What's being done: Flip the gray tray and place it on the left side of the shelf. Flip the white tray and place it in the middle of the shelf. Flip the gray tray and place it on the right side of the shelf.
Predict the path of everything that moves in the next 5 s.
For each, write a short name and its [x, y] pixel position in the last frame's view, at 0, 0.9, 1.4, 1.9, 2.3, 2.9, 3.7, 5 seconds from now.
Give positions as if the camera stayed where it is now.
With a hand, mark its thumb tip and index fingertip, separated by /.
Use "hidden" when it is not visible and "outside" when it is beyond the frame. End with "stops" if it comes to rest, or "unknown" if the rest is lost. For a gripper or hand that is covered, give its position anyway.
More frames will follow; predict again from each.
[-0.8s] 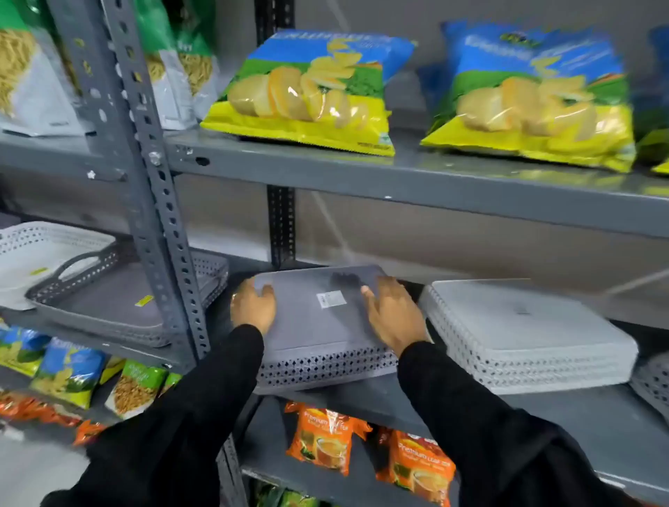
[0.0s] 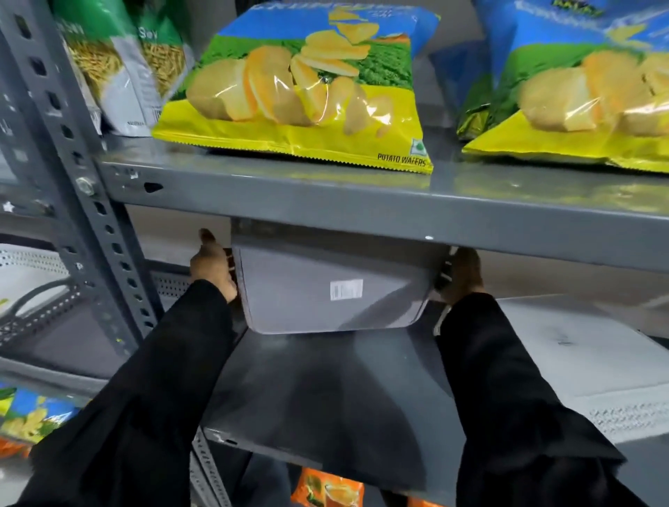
gray perforated plastic tray: [334, 280] [325, 360] stops
white perforated plastic tray: [580, 361] [580, 361] [580, 361] [574, 372] [594, 337] [595, 417] [592, 427] [607, 423]
left hand: [201, 228]/[235, 246] [220, 309]/[210, 304] [323, 291]/[303, 287] [505, 317]/[480, 336] [480, 278]/[502, 305] [469, 361]/[476, 360] [454, 370]/[445, 348] outside
right hand: [451, 242]/[441, 250] [437, 359]/[432, 366] [475, 305]/[473, 306] [612, 315]/[651, 324] outside/[668, 296] outside outside outside

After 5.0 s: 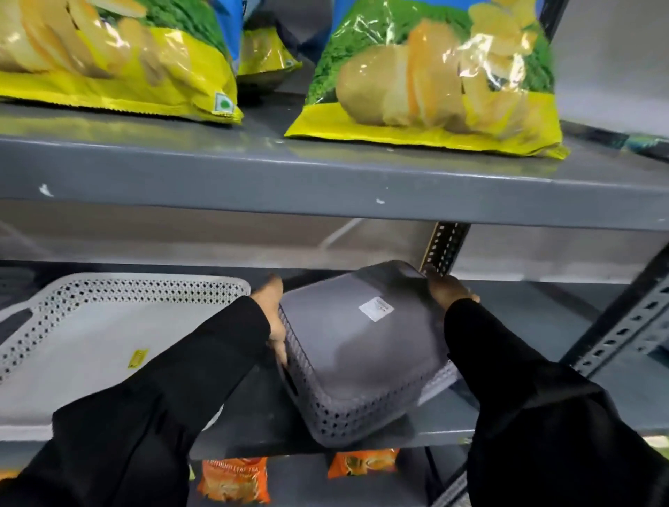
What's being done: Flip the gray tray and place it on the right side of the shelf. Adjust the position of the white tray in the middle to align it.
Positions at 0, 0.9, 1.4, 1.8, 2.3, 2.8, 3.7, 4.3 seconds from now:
white perforated plastic tray: [115, 350] [115, 350] [115, 350] [122, 359] [102, 358] [107, 350] [110, 354] [106, 359]
left hand: [276, 262]/[287, 305] [261, 329]/[259, 321] [253, 331]/[251, 332] [91, 291]/[89, 287] outside outside/[11, 312] outside/[4, 319] outside/[5, 310]
right hand: [427, 264]/[443, 283] [466, 326]/[464, 329] [472, 333]/[472, 328] [301, 304]/[317, 312] [245, 338]/[245, 336] [242, 330]/[243, 334] [245, 328]/[254, 325] [240, 340]/[251, 332]

